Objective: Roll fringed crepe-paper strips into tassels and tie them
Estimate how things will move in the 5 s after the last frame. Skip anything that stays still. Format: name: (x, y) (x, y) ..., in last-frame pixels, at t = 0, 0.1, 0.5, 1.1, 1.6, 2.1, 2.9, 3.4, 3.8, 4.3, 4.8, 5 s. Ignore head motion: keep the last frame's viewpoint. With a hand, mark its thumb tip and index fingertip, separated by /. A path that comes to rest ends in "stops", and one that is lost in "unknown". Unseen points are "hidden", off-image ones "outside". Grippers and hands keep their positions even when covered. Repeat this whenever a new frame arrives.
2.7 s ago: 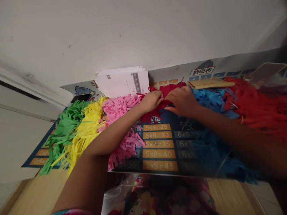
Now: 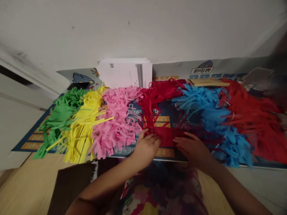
dark red fringed crepe-paper strip: (167, 137) (168, 135) (164, 139) (167, 135) (168, 133) (169, 134) (171, 131) (168, 130) (167, 130) (168, 130) (168, 133) (169, 134)
left hand: (160, 142)/(163, 141) (160, 138)/(165, 134) (140, 139)/(145, 131) (158, 132)/(158, 134) (160, 128)/(157, 128) (162, 128)/(160, 128) (164, 135)/(165, 133) (159, 128)/(157, 130) (159, 126)/(156, 129) (164, 132)/(164, 131) (162, 134)/(162, 134) (159, 134)/(159, 135)
right hand: (178, 144)/(171, 144) (182, 146)/(175, 147) (182, 149)/(175, 151) (177, 133)/(179, 137) (177, 131)/(180, 138) (177, 131)/(181, 133) (178, 135)/(177, 136) (178, 130)/(178, 134) (177, 130)/(180, 134) (174, 132)/(173, 135) (177, 133)/(173, 133) (179, 134)/(179, 136)

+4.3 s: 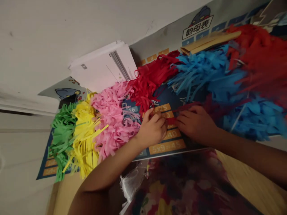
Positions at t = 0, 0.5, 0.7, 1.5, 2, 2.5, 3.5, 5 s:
dark red fringed crepe-paper strip: (171, 121) (172, 126) (173, 125) (175, 125) (175, 126) (176, 125) (174, 124) (169, 135)
left hand: (168, 126)/(167, 123) (165, 129)/(165, 128) (162, 130)/(163, 130) (164, 128)/(163, 131) (162, 127)/(163, 125) (171, 127)/(168, 133) (163, 125)/(164, 125) (170, 133)/(173, 133)
right hand: (179, 122)/(179, 125) (182, 124)/(178, 124) (185, 123)/(186, 125) (187, 120)/(189, 123) (187, 119)/(186, 121) (183, 120)/(184, 124) (183, 119)/(185, 121) (169, 131)/(173, 135)

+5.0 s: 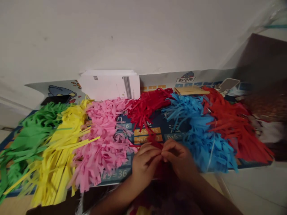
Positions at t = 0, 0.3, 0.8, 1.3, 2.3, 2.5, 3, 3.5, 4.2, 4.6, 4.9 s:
dark red fringed crepe-paper strip: (161, 156) (148, 155) (153, 161) (156, 162) (157, 160) (158, 159) (161, 159) (160, 157) (156, 154) (156, 163) (154, 165)
left hand: (161, 155)/(164, 155) (140, 140)/(141, 143) (157, 151)/(159, 152) (159, 152)/(161, 153) (159, 155)/(159, 156) (163, 157)/(163, 152) (164, 155)/(167, 154) (165, 156)/(168, 155) (162, 151)/(162, 153) (159, 147)/(158, 153) (159, 149)/(156, 149)
right hand: (161, 153)/(164, 157) (187, 121)/(185, 121) (175, 140)/(174, 139) (166, 152)/(166, 149) (165, 156)/(164, 152) (168, 152)/(165, 153) (170, 152)/(166, 152) (171, 153)/(167, 151) (211, 113)/(209, 113) (212, 105)/(210, 107) (207, 107)/(206, 107)

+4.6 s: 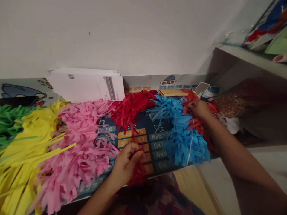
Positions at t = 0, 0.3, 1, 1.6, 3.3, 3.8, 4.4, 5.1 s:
left hand: (141, 150)/(141, 155) (141, 152)/(139, 151) (135, 151)/(131, 149) (137, 152)/(133, 150) (118, 171)/(126, 166) (89, 138)/(91, 139) (80, 138)/(77, 139) (78, 137)/(79, 136)
right hand: (190, 106)/(188, 108) (186, 108)/(185, 108) (144, 151)/(143, 156) (144, 152)/(141, 156) (138, 125)/(137, 121) (103, 144)/(105, 144) (89, 133)/(90, 133) (90, 138)/(90, 140)

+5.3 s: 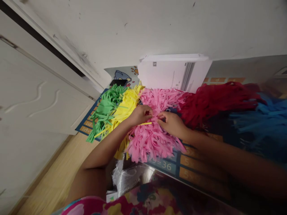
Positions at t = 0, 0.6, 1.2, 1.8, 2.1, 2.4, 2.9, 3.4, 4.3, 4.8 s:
left hand: (152, 116)/(151, 116) (155, 120)/(154, 118) (153, 121)/(153, 122) (155, 121)/(153, 121) (153, 120)/(153, 121) (156, 122)/(154, 121) (158, 122)/(153, 124) (155, 121)/(153, 123) (144, 115)/(144, 117) (153, 115)/(150, 108)
right hand: (158, 120)/(157, 118) (158, 120)/(159, 123) (154, 120)/(159, 119) (152, 119)/(158, 120) (152, 120)/(160, 120) (151, 119)/(159, 119) (151, 118)/(159, 119) (152, 118)/(161, 119) (159, 120)/(159, 119) (154, 128)/(152, 126)

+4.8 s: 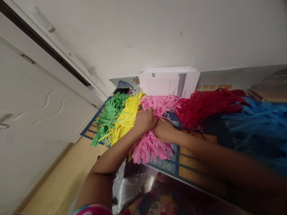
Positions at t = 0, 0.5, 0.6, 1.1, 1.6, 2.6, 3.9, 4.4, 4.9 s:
pink fringed crepe-paper strip: (154, 116) (127, 87) (128, 84) (182, 110) (220, 151) (206, 153) (212, 153) (211, 151) (209, 150)
left hand: (153, 118)/(150, 112) (116, 75)/(117, 76) (118, 71)/(120, 71) (179, 104)/(178, 104) (195, 151)/(201, 142) (190, 145)/(189, 146) (199, 158)/(203, 152) (198, 152)/(201, 151) (195, 143)/(192, 146)
right hand: (154, 130)/(152, 129) (152, 136)/(154, 128) (154, 133)/(155, 127) (179, 128)/(169, 113) (240, 188)/(233, 175) (222, 153)/(225, 160) unknown

